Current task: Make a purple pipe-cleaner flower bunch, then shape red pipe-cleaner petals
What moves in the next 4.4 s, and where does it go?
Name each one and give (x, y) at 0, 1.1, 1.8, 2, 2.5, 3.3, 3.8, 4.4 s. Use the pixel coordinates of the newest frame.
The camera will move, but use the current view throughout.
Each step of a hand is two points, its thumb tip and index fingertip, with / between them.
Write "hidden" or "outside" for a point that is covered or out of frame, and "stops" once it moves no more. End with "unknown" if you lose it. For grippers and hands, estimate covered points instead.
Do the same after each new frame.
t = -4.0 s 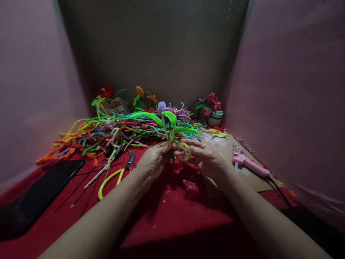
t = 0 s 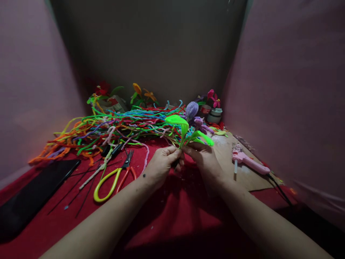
left hand: (185, 151)/(184, 162) (184, 146)/(183, 155) (184, 152)/(183, 150) (184, 153)/(183, 150) (187, 150)/(184, 156) (181, 151)/(183, 149) (177, 151)/(182, 153) (183, 146)/(180, 155)
right hand: (184, 146)/(182, 151) (185, 149)/(182, 157) (181, 152)/(178, 158) (183, 152)/(181, 150) (184, 151)/(182, 155) (184, 147)/(182, 151) (183, 149)/(180, 149) (183, 149)/(182, 154)

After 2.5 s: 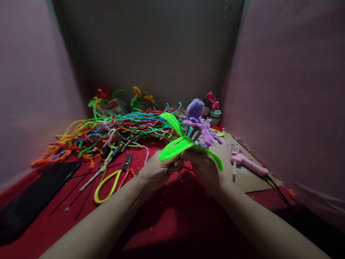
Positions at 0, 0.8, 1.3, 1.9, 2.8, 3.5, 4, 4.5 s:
left hand: (186, 152)/(182, 157) (180, 153)/(182, 150) (176, 152)/(180, 154) (182, 148)/(178, 157) (185, 153)/(186, 154) (177, 152)/(179, 152) (184, 150)/(181, 154) (183, 149)/(180, 157)
right hand: (183, 152)/(180, 156) (182, 148)/(181, 152) (182, 150)/(179, 151) (182, 150)/(181, 155) (183, 149)/(180, 153) (179, 149)/(173, 150) unknown

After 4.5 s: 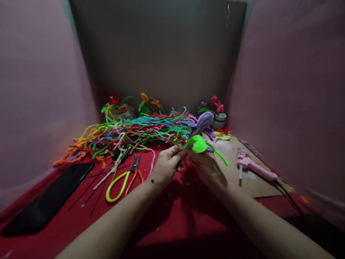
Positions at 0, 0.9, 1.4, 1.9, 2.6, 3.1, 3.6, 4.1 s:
purple pipe-cleaner flower bunch with green leaves: (196, 137) (184, 131) (179, 131) (186, 133) (180, 137) (179, 140) (186, 134) (187, 135)
left hand: (188, 152)/(185, 160) (183, 148)/(182, 156) (178, 148)/(177, 158) (182, 151)/(183, 160) (180, 148)/(180, 144) (178, 153)/(181, 153) (186, 153)/(183, 150) (183, 153)/(184, 159)

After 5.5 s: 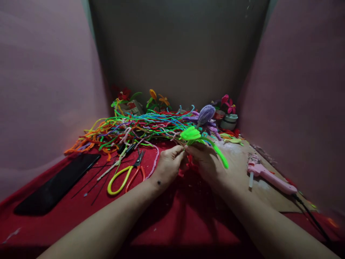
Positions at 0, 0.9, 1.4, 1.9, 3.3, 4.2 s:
purple pipe-cleaner flower bunch with green leaves: (197, 132) (193, 131) (192, 128) (192, 129) (182, 134) (192, 132)
left hand: (188, 152)/(190, 160) (189, 152)/(188, 157) (187, 148)/(184, 155) (189, 150)/(187, 155) (180, 145)/(187, 156) (186, 153)/(188, 158)
right hand: (188, 145)/(184, 149) (187, 148)/(183, 149) (185, 148)/(182, 148) (187, 146)/(182, 151) (182, 152)/(178, 154) (187, 146)/(186, 148)

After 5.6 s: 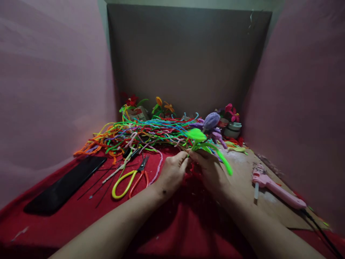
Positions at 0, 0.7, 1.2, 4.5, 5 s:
right hand: (193, 152)/(190, 156) (193, 151)/(190, 157) (193, 151)/(189, 152) (194, 150)/(187, 149) (194, 151)/(189, 153)

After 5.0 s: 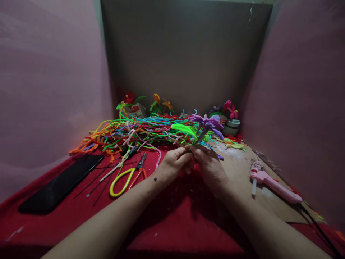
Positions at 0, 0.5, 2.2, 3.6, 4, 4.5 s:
purple pipe-cleaner flower bunch with green leaves: (200, 134) (200, 134) (198, 132) (198, 147) (197, 147) (195, 150)
left hand: (195, 154)/(194, 160) (190, 149)/(188, 161) (190, 151)/(191, 162) (186, 163)/(185, 173) (186, 166)/(187, 172) (136, 180)/(131, 176)
right hand: (193, 148)/(187, 150) (190, 149)/(185, 154) (190, 149)/(186, 151) (198, 161)/(201, 172) (199, 165)/(196, 169) (199, 168)/(196, 170)

